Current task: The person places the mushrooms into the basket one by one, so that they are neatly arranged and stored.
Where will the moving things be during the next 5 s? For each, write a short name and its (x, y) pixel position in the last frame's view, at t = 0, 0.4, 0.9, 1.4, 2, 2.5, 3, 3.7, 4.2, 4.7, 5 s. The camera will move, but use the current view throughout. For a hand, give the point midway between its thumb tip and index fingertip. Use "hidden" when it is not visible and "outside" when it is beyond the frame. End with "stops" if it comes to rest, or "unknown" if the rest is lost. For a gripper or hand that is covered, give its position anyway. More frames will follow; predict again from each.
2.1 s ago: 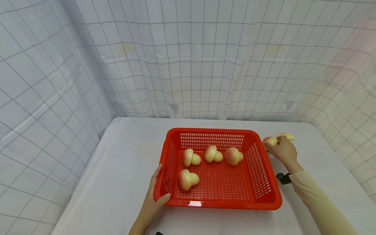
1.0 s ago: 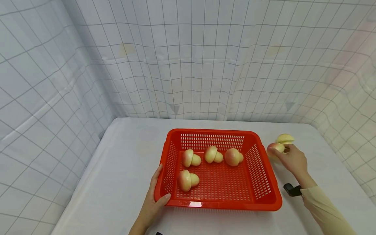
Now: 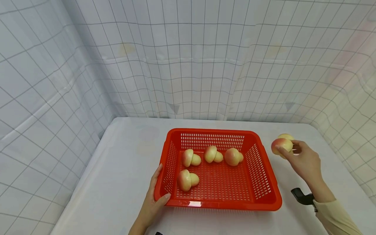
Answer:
yellow and pink toy mushroom: (282, 146) (280, 146) (272, 147) (259, 154) (245, 158) (235, 160) (226, 163) (216, 169) (213, 173) (211, 176) (210, 177)
right hand: (279, 145) (277, 145) (266, 146) (252, 152) (237, 156) (225, 159) (216, 164) (209, 170) (205, 173) (203, 176) (202, 177)

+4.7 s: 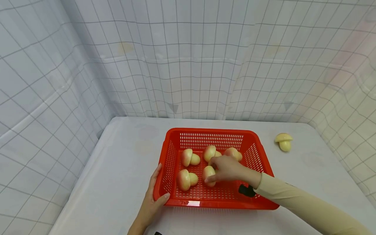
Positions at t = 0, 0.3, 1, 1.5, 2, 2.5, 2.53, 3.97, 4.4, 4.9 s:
right hand: (202, 175) (202, 176) (200, 177) (200, 177) (213, 160) (262, 127) (265, 126) (282, 141) stops

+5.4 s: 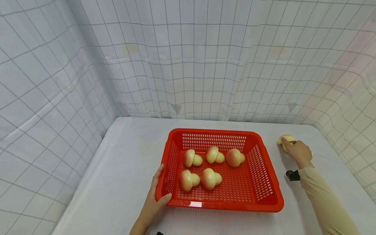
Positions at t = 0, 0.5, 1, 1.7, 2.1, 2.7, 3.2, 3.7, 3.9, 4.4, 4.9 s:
yellow and pink toy mushroom: (287, 142) (286, 142) (287, 142) (288, 141) (288, 140) (287, 138) (283, 137) (277, 137) (273, 139) (265, 141) (255, 148)
right hand: (283, 143) (281, 144) (283, 144) (284, 142) (283, 141) (283, 140) (279, 139) (273, 139) (269, 141) (259, 145) (249, 152)

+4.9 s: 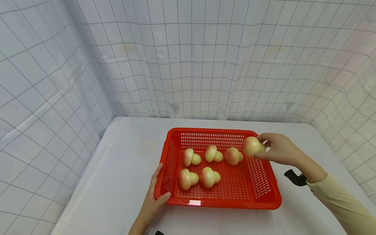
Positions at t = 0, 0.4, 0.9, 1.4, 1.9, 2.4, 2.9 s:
yellow and pink toy mushroom: (253, 147) (246, 155) (240, 164) (238, 171) (236, 176) stops
right hand: (247, 150) (240, 158) (237, 167) (234, 172) (232, 177) stops

